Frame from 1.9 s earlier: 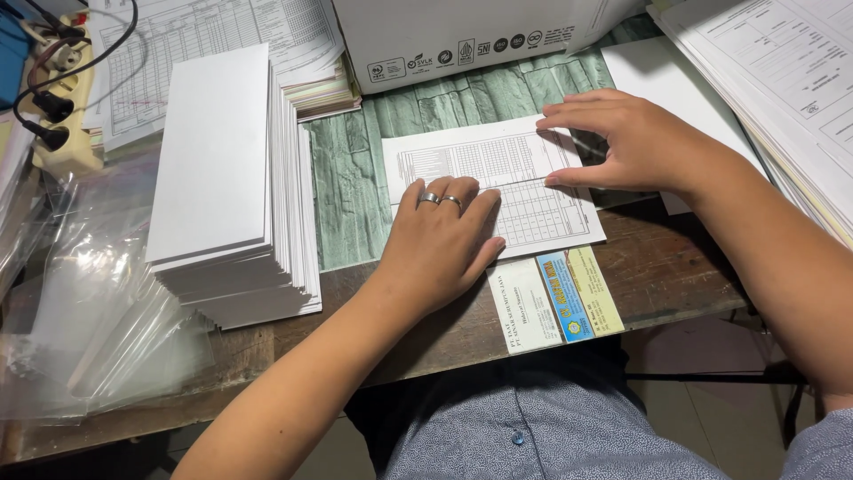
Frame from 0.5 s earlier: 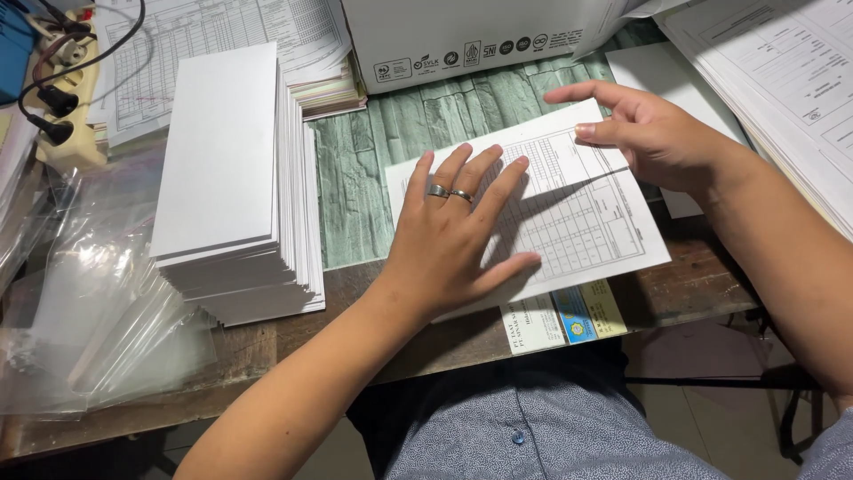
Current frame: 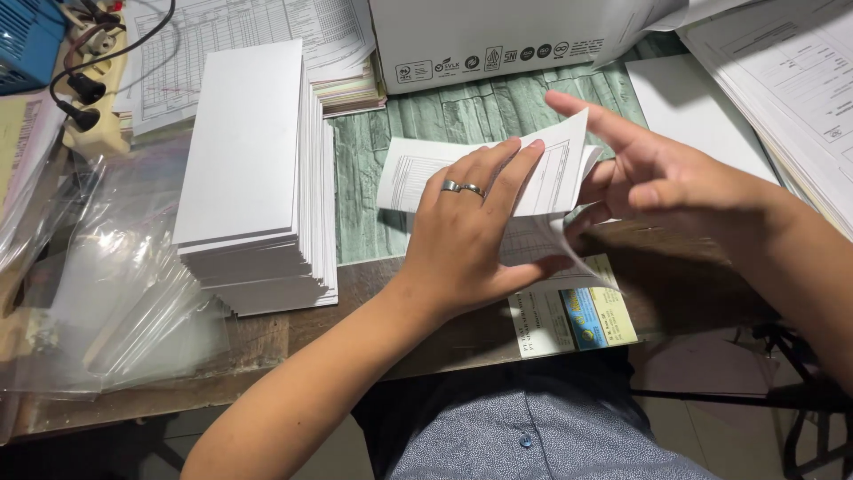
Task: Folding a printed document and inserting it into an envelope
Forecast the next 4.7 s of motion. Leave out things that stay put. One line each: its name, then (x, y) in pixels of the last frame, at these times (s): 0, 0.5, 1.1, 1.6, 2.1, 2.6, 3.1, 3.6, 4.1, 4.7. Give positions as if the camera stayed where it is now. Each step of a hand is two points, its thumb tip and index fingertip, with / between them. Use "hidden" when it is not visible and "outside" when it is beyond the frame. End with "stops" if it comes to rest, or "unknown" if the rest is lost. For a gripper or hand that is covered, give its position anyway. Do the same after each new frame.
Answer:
printed paper form: (513, 207) (491, 170) (499, 130) (505, 137) (447, 128) (442, 121) (419, 107) (466, 54) (495, 61) (445, 136)
left hand: (561, 262)/(533, 151) (502, 183)/(456, 83) (428, 122)/(430, 60) (451, 131)/(457, 109) (394, 96)/(396, 94) (420, 108)/(397, 99) (371, 106)/(358, 86) (389, 109)/(393, 92) (383, 102)/(387, 97) (550, 193)/(531, 111)
right hand: (623, 206)/(550, 97) (545, 156)/(513, 113) (587, 80)/(574, 61) (579, 93)/(561, 69) (521, 159)/(503, 139) (543, 121)/(503, 117) (500, 187)/(483, 164) (571, 85)/(554, 67) (592, 57)/(577, 36) (544, 122)/(528, 110)

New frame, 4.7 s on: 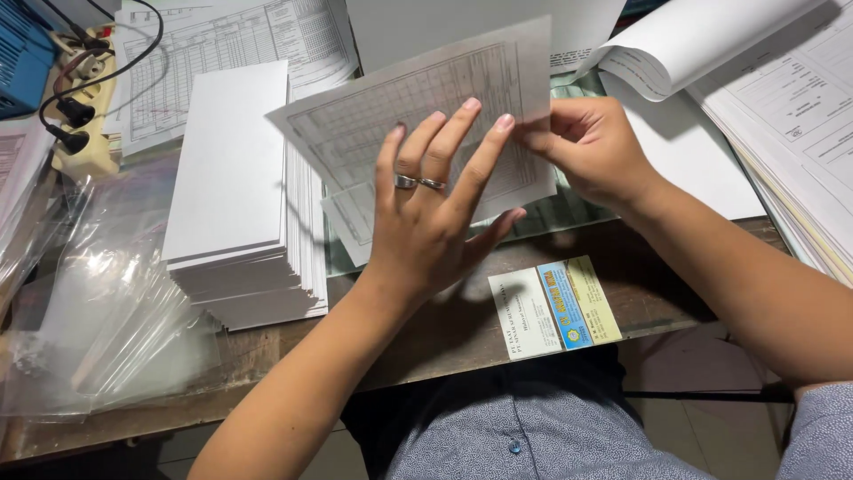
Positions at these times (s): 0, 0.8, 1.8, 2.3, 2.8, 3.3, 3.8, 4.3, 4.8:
printed paper form: (424, 149) (431, 151) (429, 169) (430, 183) (468, 192) (480, 206) (501, 248) (514, 283) (511, 297)
left hand: (525, 200)/(503, 124) (516, 195)/(467, 103) (535, 214)/(475, 109) (517, 195)/(472, 113) (491, 197)/(490, 147) (504, 214)/(505, 173) (513, 231)/(522, 198) (500, 203)/(502, 189) (490, 203)/(496, 205)
right hand: (519, 133)/(504, 122) (534, 184)/(518, 146) (511, 223)/(481, 208) (510, 222)/(485, 205) (521, 188)/(534, 160) (524, 184)/(525, 160) (545, 162)/(543, 162) (503, 156)/(500, 169) (494, 176)/(488, 179)

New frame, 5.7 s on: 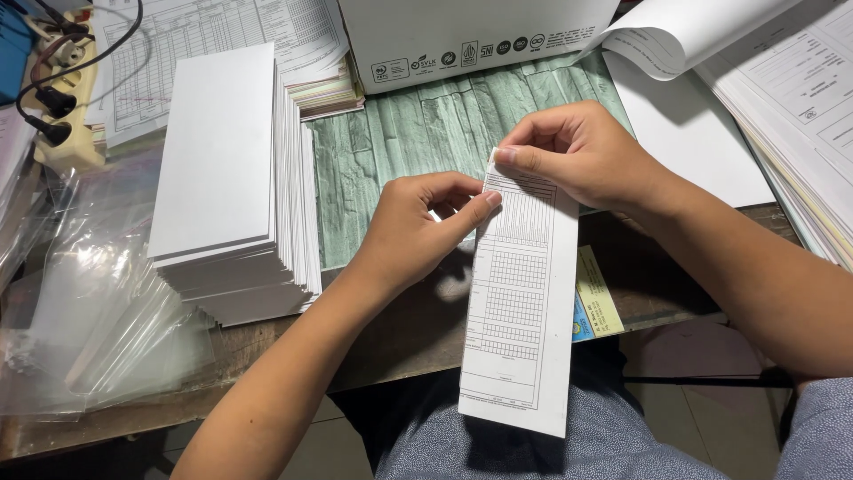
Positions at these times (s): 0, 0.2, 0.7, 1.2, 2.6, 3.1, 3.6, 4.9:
printed paper form: (521, 291) (526, 280) (526, 221) (547, 140) (558, 102) (558, 103) (559, 102) (490, 158)
left hand: (495, 196)/(499, 193) (498, 203)/(498, 192) (503, 223)/(497, 218) (479, 190)/(465, 190) (455, 156)/(442, 150) (453, 155)/(445, 153) (451, 154)/(448, 152) (437, 142)/(432, 143)
right hand: (497, 158)/(492, 167) (502, 152)/(496, 156) (536, 94)/(536, 96) outside/(617, 5) outside unknown

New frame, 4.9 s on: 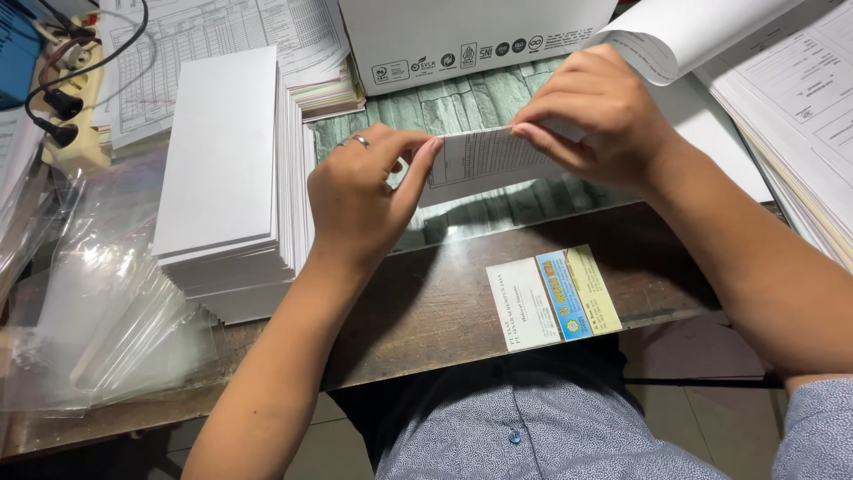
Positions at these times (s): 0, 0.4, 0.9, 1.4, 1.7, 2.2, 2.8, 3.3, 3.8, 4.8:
printed paper form: (486, 160) (477, 161) (478, 181) (475, 169) (484, 189) (518, 163) (503, 155) (500, 156) (523, 107) (521, 114)
left hand: (434, 144)/(429, 145) (440, 148)/(431, 143) (466, 156)/(454, 146) (445, 151)/(442, 153) (455, 168)/(450, 179) (462, 181)/(424, 191) (459, 171)/(399, 186) (465, 185)/(387, 185) (430, 144)/(427, 128) (422, 136)/(420, 133)
right hand: (513, 131)/(518, 128) (508, 134)/(513, 131) (501, 153)/(505, 147) (529, 115)/(539, 122) (537, 111)/(547, 115) (575, 68)/(578, 75) (576, 66)/(580, 70) (576, 66)/(579, 72) outside/(635, 1) (616, 5)/(619, 8)

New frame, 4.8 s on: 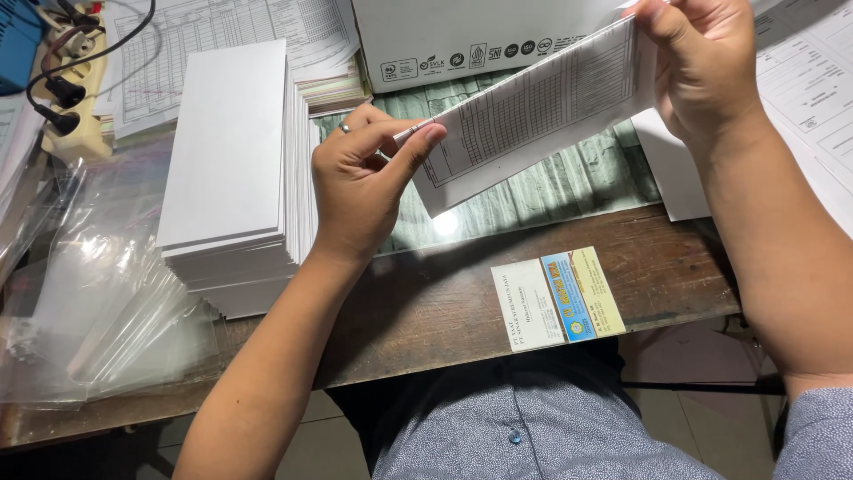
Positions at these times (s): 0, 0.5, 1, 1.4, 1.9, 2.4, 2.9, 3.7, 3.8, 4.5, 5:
printed paper form: (533, 113) (489, 164) (481, 140) (473, 131) (497, 142) (516, 133) (522, 120) (518, 123) (517, 126) (517, 179) (503, 175)
left hand: (435, 133)/(433, 130) (462, 166)/(462, 154) (397, 106)/(388, 138) (378, 95)/(374, 130) (400, 121)/(398, 138) (413, 121)/(424, 125) (423, 122)/(419, 110) (416, 117)/(413, 109) (415, 117)/(414, 108) (449, 142)/(448, 132) (432, 131)/(434, 129)
right hand: (631, 8)/(633, 11) (507, 149)/(501, 127) (554, 97)/(566, 106) (567, 80)/(577, 95) (569, 82)/(576, 97) (591, 62)/(591, 73) (609, 37)/(610, 51) (609, 47)/(607, 50) (605, 47)/(606, 52) (532, 145)/(535, 147) (531, 143)/(532, 149)

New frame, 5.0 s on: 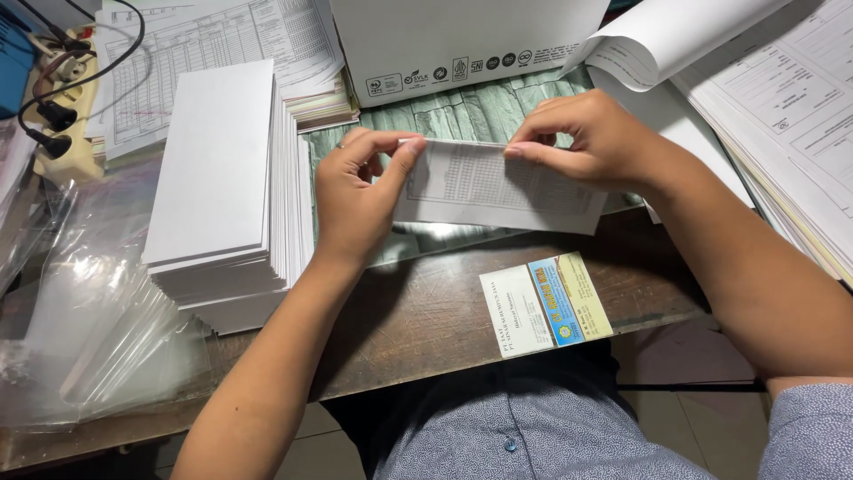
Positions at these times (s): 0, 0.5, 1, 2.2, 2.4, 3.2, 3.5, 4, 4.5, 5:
printed paper form: (486, 184) (458, 148) (450, 143) (477, 217) (466, 244) stops
left hand: (416, 144)/(417, 142) (353, 115)/(358, 121) (343, 112)/(350, 119) (455, 183)/(448, 181) (457, 188)/(452, 191) (457, 192)/(459, 193) stops
right hand: (513, 152)/(515, 158) (544, 103)/(548, 119) (546, 100)/(550, 115) (512, 131)/(507, 136) (494, 150)/(488, 157) (496, 153)/(489, 159) (495, 153)/(487, 159) (494, 152)/(486, 160) (503, 141)/(492, 155) (503, 144)/(492, 156)

